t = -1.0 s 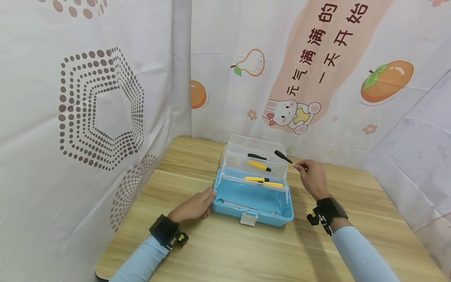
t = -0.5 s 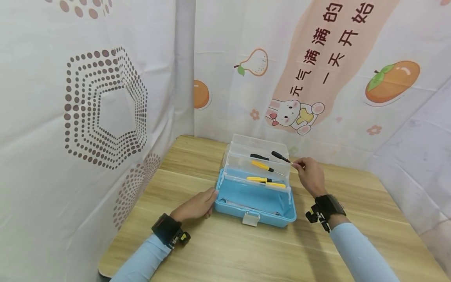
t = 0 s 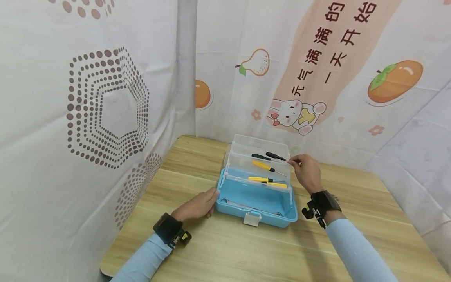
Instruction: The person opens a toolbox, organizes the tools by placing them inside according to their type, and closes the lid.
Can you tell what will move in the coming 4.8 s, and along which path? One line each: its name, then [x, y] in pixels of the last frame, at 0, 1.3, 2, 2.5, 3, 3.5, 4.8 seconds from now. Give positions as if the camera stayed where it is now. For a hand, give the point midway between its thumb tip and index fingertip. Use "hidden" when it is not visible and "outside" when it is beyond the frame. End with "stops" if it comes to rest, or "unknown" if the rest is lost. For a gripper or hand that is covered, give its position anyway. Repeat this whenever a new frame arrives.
black-handled screwdriver: hidden [329, 201] [325, 203] [324, 200] [323, 195] [324, 190] [322, 182]
right hand: [295, 162] [336, 213] [337, 218] [337, 215] [341, 210] [342, 206] [339, 197]

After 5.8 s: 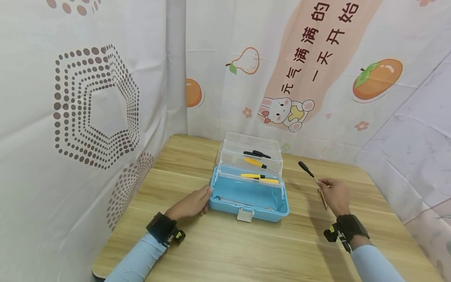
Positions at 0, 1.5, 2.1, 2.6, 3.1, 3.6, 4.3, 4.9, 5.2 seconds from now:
black-handled screwdriver: [307, 170] [301, 164] [299, 163] [297, 160] [293, 159] [287, 159] [279, 155] [271, 154] [266, 153]
right hand: [324, 182] [317, 176] [315, 174] [313, 172] [309, 169] [304, 167] [297, 162] [289, 158] [287, 158]

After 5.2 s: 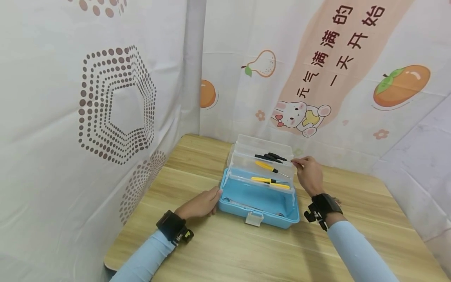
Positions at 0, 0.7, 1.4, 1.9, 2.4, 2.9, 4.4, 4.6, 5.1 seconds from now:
small metal hex key: hidden hidden [338, 204] [338, 204] [338, 203] [342, 199] [331, 182] [329, 179] [322, 173]
right hand: [300, 163] [308, 167] [346, 218] [348, 217] [351, 215] [354, 210] [342, 192] [339, 188] [333, 182]

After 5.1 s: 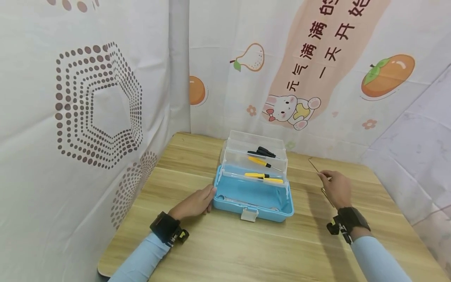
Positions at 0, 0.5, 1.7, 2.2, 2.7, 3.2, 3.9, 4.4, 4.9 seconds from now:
small metal hex key: [314, 166] [309, 162] [287, 150] [279, 145] [273, 144] [269, 146] [260, 143] stops
right hand: [325, 174] [319, 169] [300, 155] [292, 149] [286, 146] [283, 146] [289, 147] [327, 194] [335, 203]

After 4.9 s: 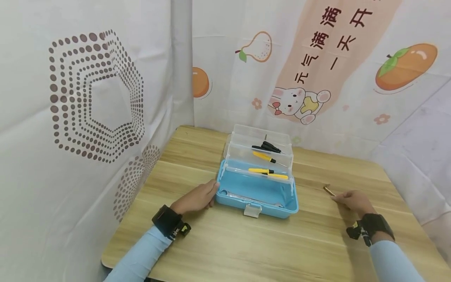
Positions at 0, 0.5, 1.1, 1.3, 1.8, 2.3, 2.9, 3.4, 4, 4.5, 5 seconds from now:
small metal hex key: [330, 191] [333, 191] [339, 187] [338, 186] [339, 185] [339, 184] [338, 181] [334, 177] [327, 168] [322, 163] [316, 159]
right hand: [342, 201] [347, 198] [353, 196] [353, 195] [353, 194] [354, 194] [351, 189] [347, 184] [340, 175] [334, 170] [328, 165]

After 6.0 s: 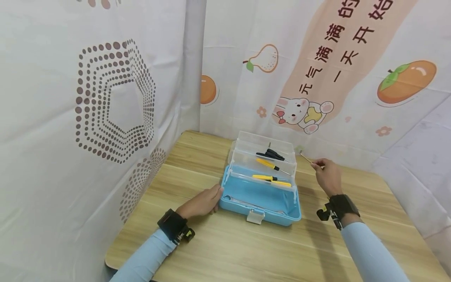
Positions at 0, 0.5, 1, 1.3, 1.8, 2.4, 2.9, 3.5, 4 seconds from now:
small metal hex key: [307, 159] [303, 157] [297, 154] [293, 152] [287, 150] [281, 149] stops
right hand: [319, 164] [315, 162] [310, 158] [306, 156] [300, 154] [296, 152] [298, 151] [342, 208] [349, 217]

